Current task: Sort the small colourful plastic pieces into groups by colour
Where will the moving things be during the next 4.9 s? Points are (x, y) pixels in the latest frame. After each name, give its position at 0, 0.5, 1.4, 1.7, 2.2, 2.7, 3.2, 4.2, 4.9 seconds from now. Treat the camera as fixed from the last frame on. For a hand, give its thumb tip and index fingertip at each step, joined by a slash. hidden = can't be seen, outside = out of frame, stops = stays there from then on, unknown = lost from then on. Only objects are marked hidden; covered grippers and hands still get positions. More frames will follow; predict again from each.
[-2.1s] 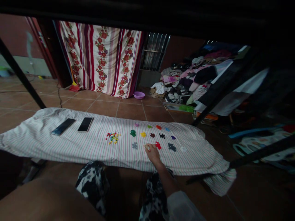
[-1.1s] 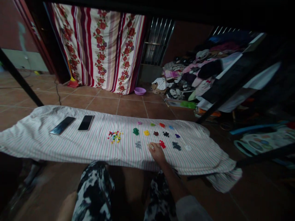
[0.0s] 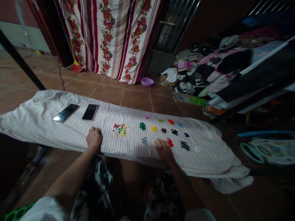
small yellow plastic piece: hidden hidden hidden (123, 127) (124, 126) (126, 131) (133, 138) (156, 125) (154, 125)
right hand: (156, 145)/(156, 140) (143, 136)/(139, 132) (127, 128)/(123, 127) (126, 128)/(122, 128) (126, 128)/(124, 127) (128, 134)/(125, 133) (134, 139)/(133, 140) (158, 126)/(154, 124) (157, 128)/(151, 125)

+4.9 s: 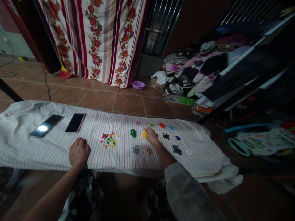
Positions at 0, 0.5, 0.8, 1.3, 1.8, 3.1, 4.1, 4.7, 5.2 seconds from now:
small yellow plastic piece: (118, 136) (118, 136) (118, 136) (118, 136) (118, 136) (137, 133) (148, 135) stops
right hand: (148, 133)/(142, 131) (148, 134)/(142, 130) (148, 134)/(142, 130) (148, 132)/(143, 130) (128, 133)/(124, 131) (139, 135)/(135, 133) (145, 134)/(145, 132) (150, 138)/(147, 132) (150, 137)/(147, 131)

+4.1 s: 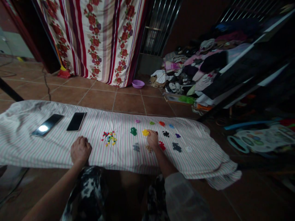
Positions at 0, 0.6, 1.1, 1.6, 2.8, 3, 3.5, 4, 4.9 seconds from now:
right hand: (145, 132)/(145, 130) (150, 136)/(147, 130) (150, 135)/(147, 130) (150, 135)/(147, 129) (119, 135)/(116, 134) (113, 137)/(110, 137) (109, 137)/(108, 139) (107, 136)/(106, 137) (107, 137)/(106, 137)

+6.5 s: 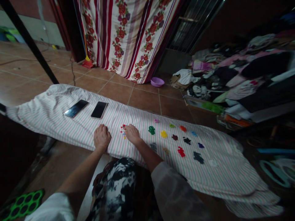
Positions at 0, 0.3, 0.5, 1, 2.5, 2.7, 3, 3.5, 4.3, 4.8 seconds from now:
small white plastic piece: hidden hidden (126, 129) (132, 130) (166, 142) (180, 147) (201, 158) (215, 167) (211, 163) hidden
right hand: (126, 131)/(124, 130) (126, 130)/(125, 130) (127, 130)/(125, 130) (134, 136)/(131, 133) (165, 144)/(165, 143) (179, 150)/(178, 147) (202, 159)/(199, 156) (218, 172)/(218, 166) (209, 162)/(216, 162) (211, 161)/(212, 158)

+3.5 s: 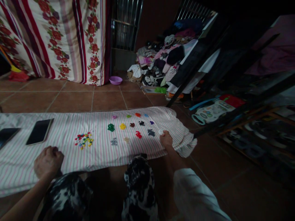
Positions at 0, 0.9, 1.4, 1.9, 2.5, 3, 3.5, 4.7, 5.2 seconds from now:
small white plastic piece: hidden hidden hidden hidden hidden hidden (79, 143) (120, 133) (151, 133)
right hand: (163, 136)/(164, 132) (158, 132)/(163, 130) (159, 130)/(160, 128) unknown

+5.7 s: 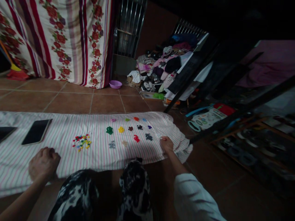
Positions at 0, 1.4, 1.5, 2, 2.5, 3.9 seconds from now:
right hand: (163, 140)/(161, 138) (162, 139)/(159, 136) (162, 140)/(159, 138) (161, 141)/(157, 139) (140, 132)/(138, 130) (78, 141)/(77, 143)

